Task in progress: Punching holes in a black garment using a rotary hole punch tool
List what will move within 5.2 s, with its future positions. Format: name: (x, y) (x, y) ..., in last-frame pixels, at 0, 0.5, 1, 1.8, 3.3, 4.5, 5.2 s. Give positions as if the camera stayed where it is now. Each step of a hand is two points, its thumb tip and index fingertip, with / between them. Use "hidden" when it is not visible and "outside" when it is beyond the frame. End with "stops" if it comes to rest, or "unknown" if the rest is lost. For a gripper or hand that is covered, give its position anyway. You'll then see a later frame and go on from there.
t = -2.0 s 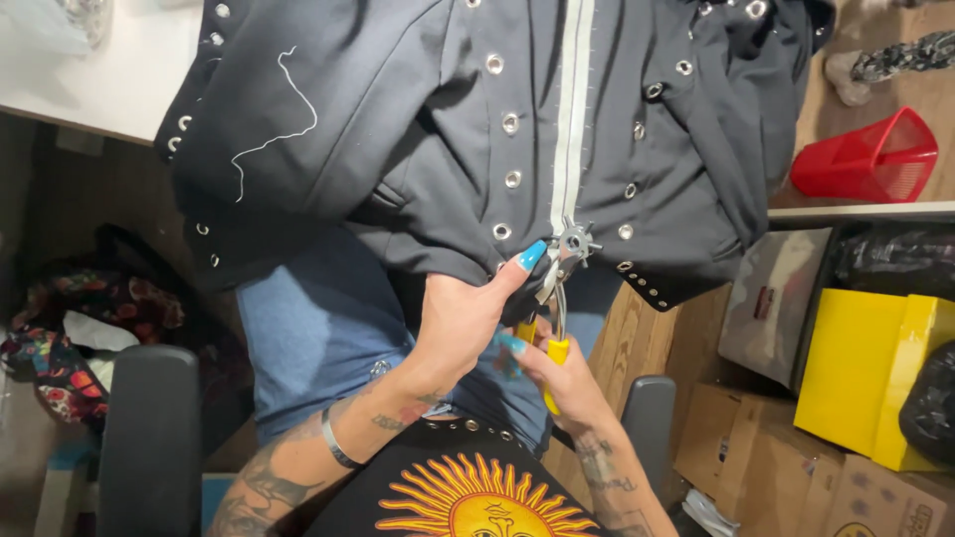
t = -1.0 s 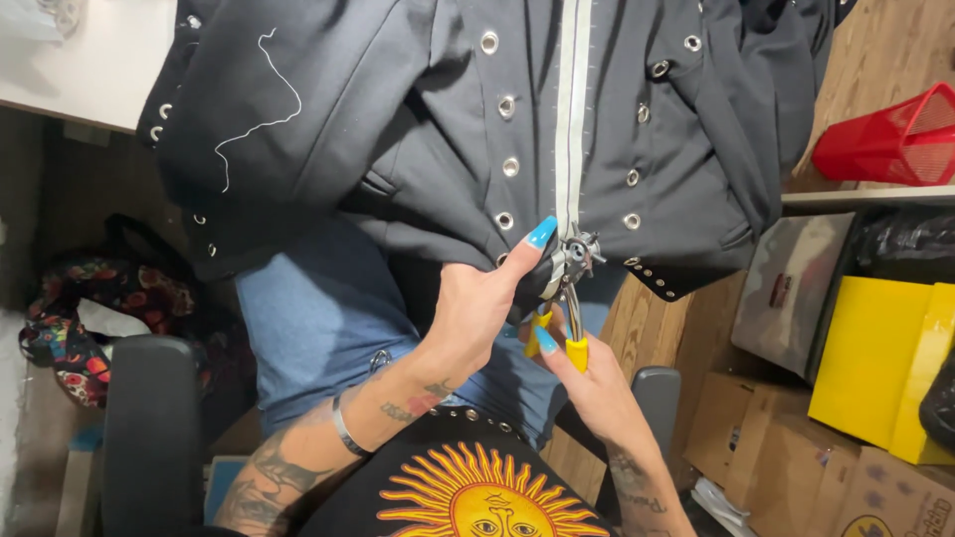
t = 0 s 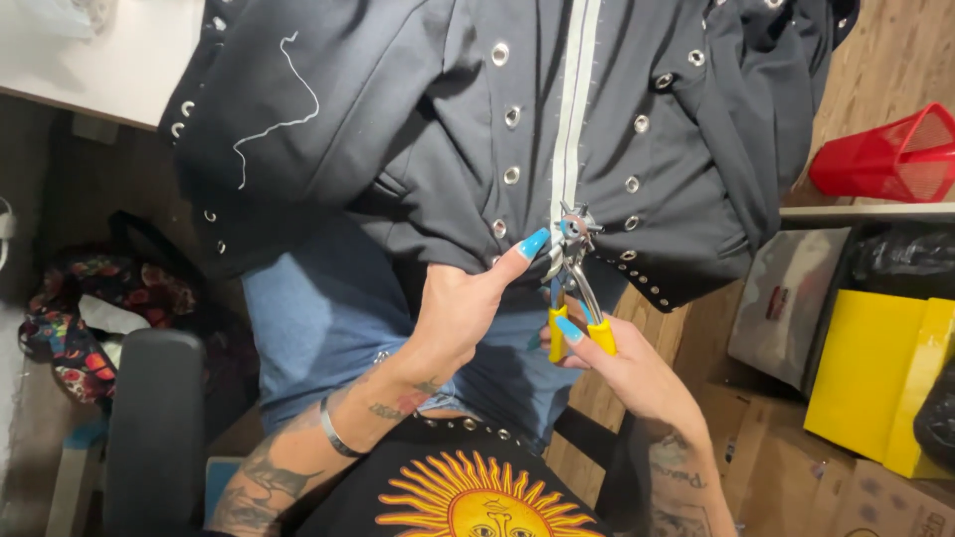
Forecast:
black garment with metal eyelets: (495, 125) (490, 135) (489, 133) (486, 133) (483, 139) (485, 142) (476, 149)
yellow-handled rotary hole punch: (573, 291) (573, 291) (573, 292) (564, 292) (560, 300) stops
left hand: (538, 240)/(513, 218) (531, 246)/(516, 232) (531, 257)/(513, 230) (530, 247)/(505, 225) (515, 238)/(467, 192) (523, 260)/(504, 257) (502, 238)/(467, 216)
right hand: (562, 331)/(545, 322) (560, 331)/(545, 322) (559, 331)/(549, 331) (525, 332)/(547, 357) (532, 336)/(524, 359) (534, 329)/(538, 362) (531, 330)/(528, 347)

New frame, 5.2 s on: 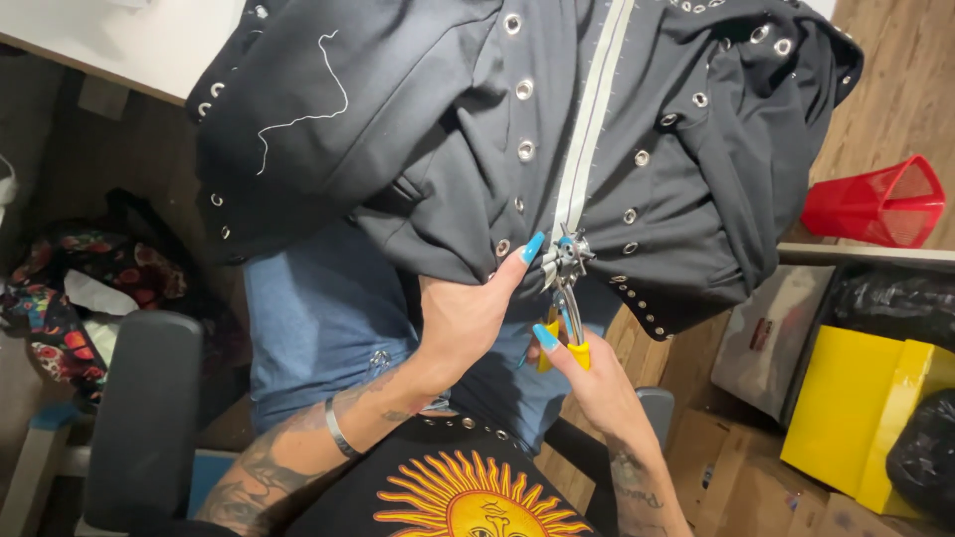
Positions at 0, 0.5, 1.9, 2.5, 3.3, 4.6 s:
left hand: (527, 242)/(492, 218) (530, 245)/(504, 225) (538, 237)/(496, 196) (531, 243)/(492, 213) (532, 238)/(507, 210) (532, 239)/(496, 214)
right hand: (542, 336)/(535, 353) (543, 334)/(538, 348) (538, 339)/(534, 373) (549, 337)/(533, 355) (526, 319)/(536, 342) (534, 327)/(512, 341)

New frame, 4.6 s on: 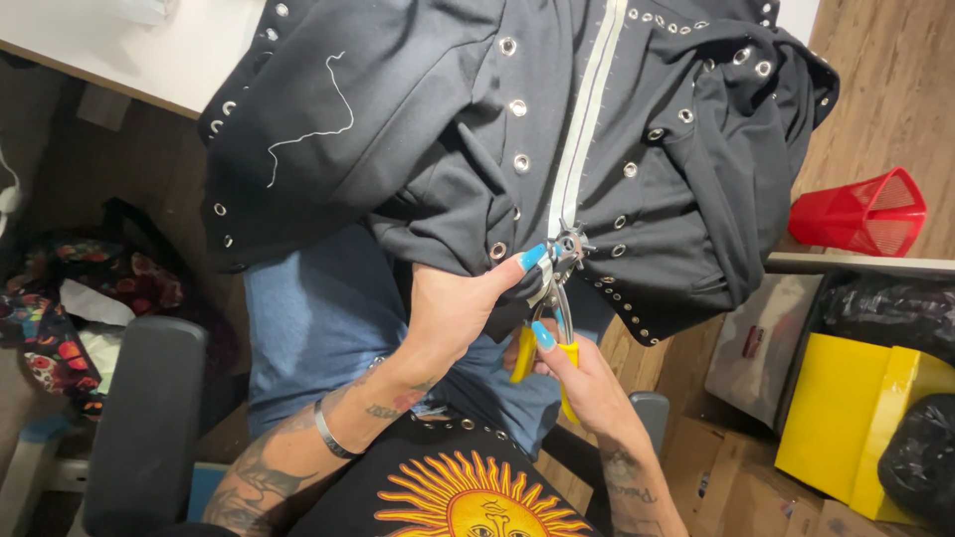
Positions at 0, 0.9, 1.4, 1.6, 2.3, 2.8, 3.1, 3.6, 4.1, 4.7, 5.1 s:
left hand: (530, 249)/(495, 224) (541, 251)/(500, 222) (532, 257)/(504, 228) (541, 256)/(508, 231) (544, 233)/(500, 218) (527, 263)/(497, 239) (530, 260)/(507, 244) (558, 238)/(478, 280) (529, 251)/(500, 236) (526, 255)/(504, 236) (526, 264)/(490, 254)
right hand: (532, 333)/(511, 347) (503, 349)/(516, 360) (504, 334)/(502, 325) (511, 321)/(522, 338) (523, 340)/(530, 364) (518, 339)/(523, 351) (530, 350)/(545, 368) (541, 344)/(552, 376) (538, 349)/(534, 366) stops

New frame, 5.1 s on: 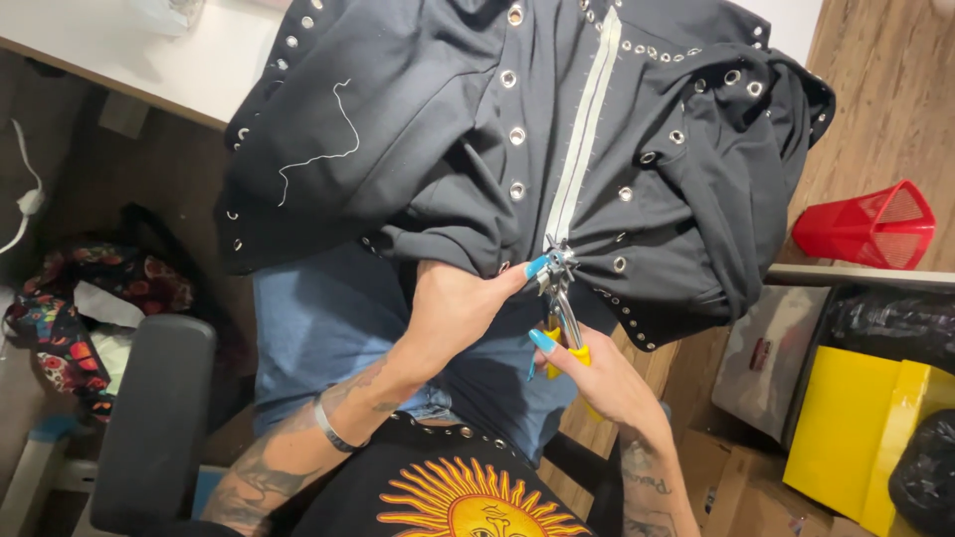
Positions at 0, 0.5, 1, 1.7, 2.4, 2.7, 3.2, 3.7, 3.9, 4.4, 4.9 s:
left hand: (526, 263)/(491, 254) (535, 256)/(494, 230) (530, 253)/(489, 222) (529, 261)/(499, 238) (536, 268)/(498, 242) (539, 271)/(504, 243) (542, 274)/(512, 247) (539, 259)/(506, 237) (536, 261)/(509, 243) (532, 265)/(512, 249) (532, 268)/(511, 254)
right hand: (536, 345)/(541, 365) (527, 332)/(531, 362) (529, 334)/(529, 364) (524, 331)/(538, 361) (532, 337)/(547, 364) (530, 342)/(542, 371) (530, 342)/(531, 379) (518, 335)/(537, 371) (517, 333)/(537, 365) (516, 337)/(543, 369) (510, 333)/(530, 368)

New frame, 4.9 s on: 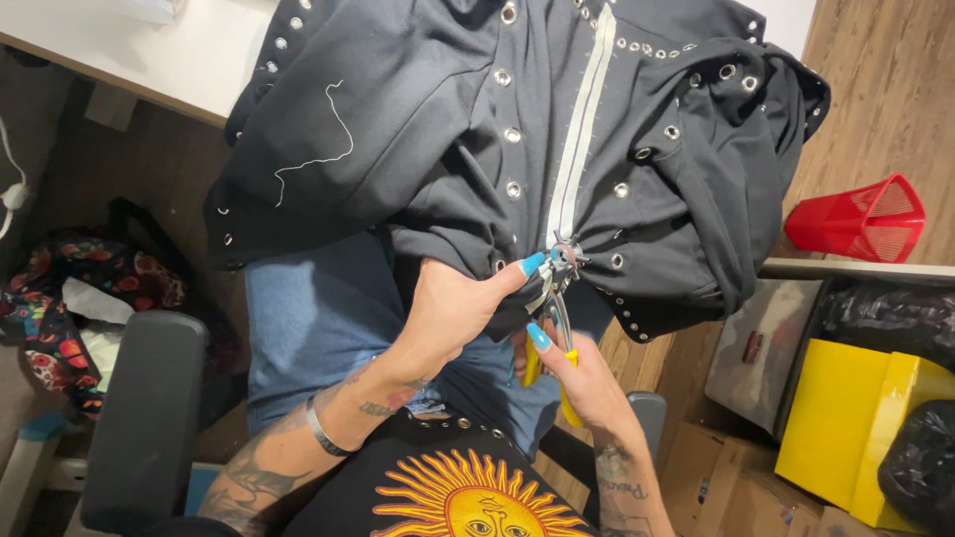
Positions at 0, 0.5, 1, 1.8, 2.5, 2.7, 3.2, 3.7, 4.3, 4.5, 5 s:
black garment with metal eyelets: (510, 175) (510, 174) (509, 175) (510, 173) (514, 173) (505, 164) (508, 161) (510, 156) (505, 155) stops
yellow-handled rotary hole punch: (557, 321) (556, 319) (553, 320) (545, 318) (549, 316) (545, 304) (550, 304) (550, 299) (549, 310) stops
left hand: (527, 265)/(506, 251) (524, 266)/(507, 253) (523, 264)/(504, 250) (530, 260)/(509, 243) (557, 346)/(540, 303) (558, 311)/(536, 289) (561, 302)/(548, 293) (560, 291)/(545, 268) (540, 246)/(500, 288) (538, 246)/(483, 284) (535, 255)/(505, 278)
right hand: (505, 330)/(525, 365) (513, 334)/(533, 366) (517, 335)/(527, 370) (498, 334)/(509, 357) (495, 342)/(511, 339) (508, 336)/(520, 338) (513, 335)/(523, 338) (490, 324)/(491, 320) (502, 356)/(497, 342) (501, 363)/(503, 356) (504, 353)/(492, 341)

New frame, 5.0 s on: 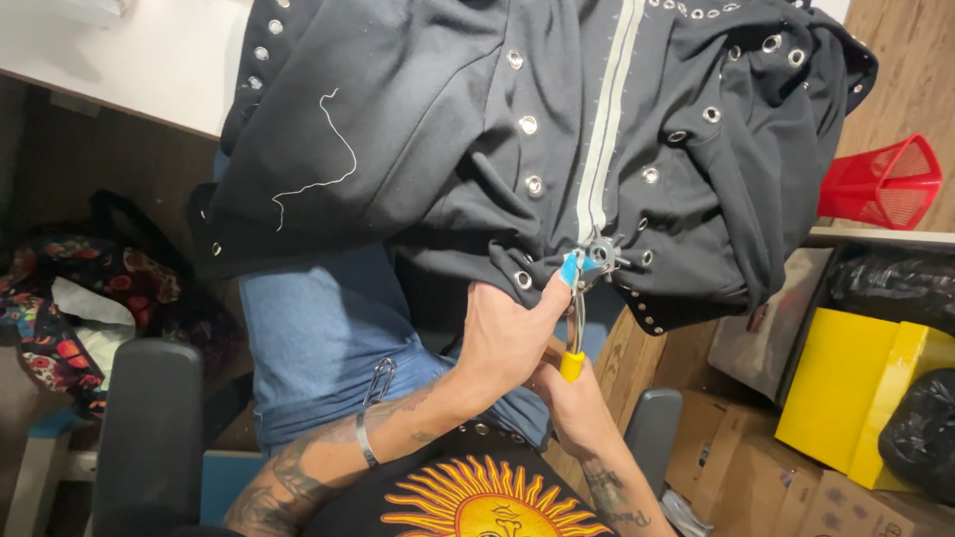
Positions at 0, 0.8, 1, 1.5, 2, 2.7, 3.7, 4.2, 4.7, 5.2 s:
black garment with metal eyelets: (528, 167) (534, 162) (535, 163) (535, 165) (537, 170) (550, 171) (572, 181) (604, 155) (665, 102) (666, 81)
yellow-handled rotary hole punch: (576, 319) (577, 319) (577, 316) (577, 324) (579, 333) (584, 378) (605, 384) (632, 388) (904, 233) (890, 100)
left hand: (564, 272)/(532, 298) (566, 271)/(536, 267) (562, 273)/(526, 249) (559, 233)/(546, 266) (560, 241)/(546, 250) (560, 250)/(537, 210) (566, 295)/(553, 261) (610, 198)/(617, 156) (615, 66)/(638, 42) (597, 169)/(578, 139)
right hand: (527, 366)/(513, 353) (543, 367)/(547, 373) (549, 362)/(557, 372) (547, 356)/(536, 364) (558, 369)/(531, 367) (555, 430)/(530, 414) (588, 431)/(563, 411) (619, 444)/(579, 378) (872, 244)/(862, 183) (880, 124)/(842, 56)

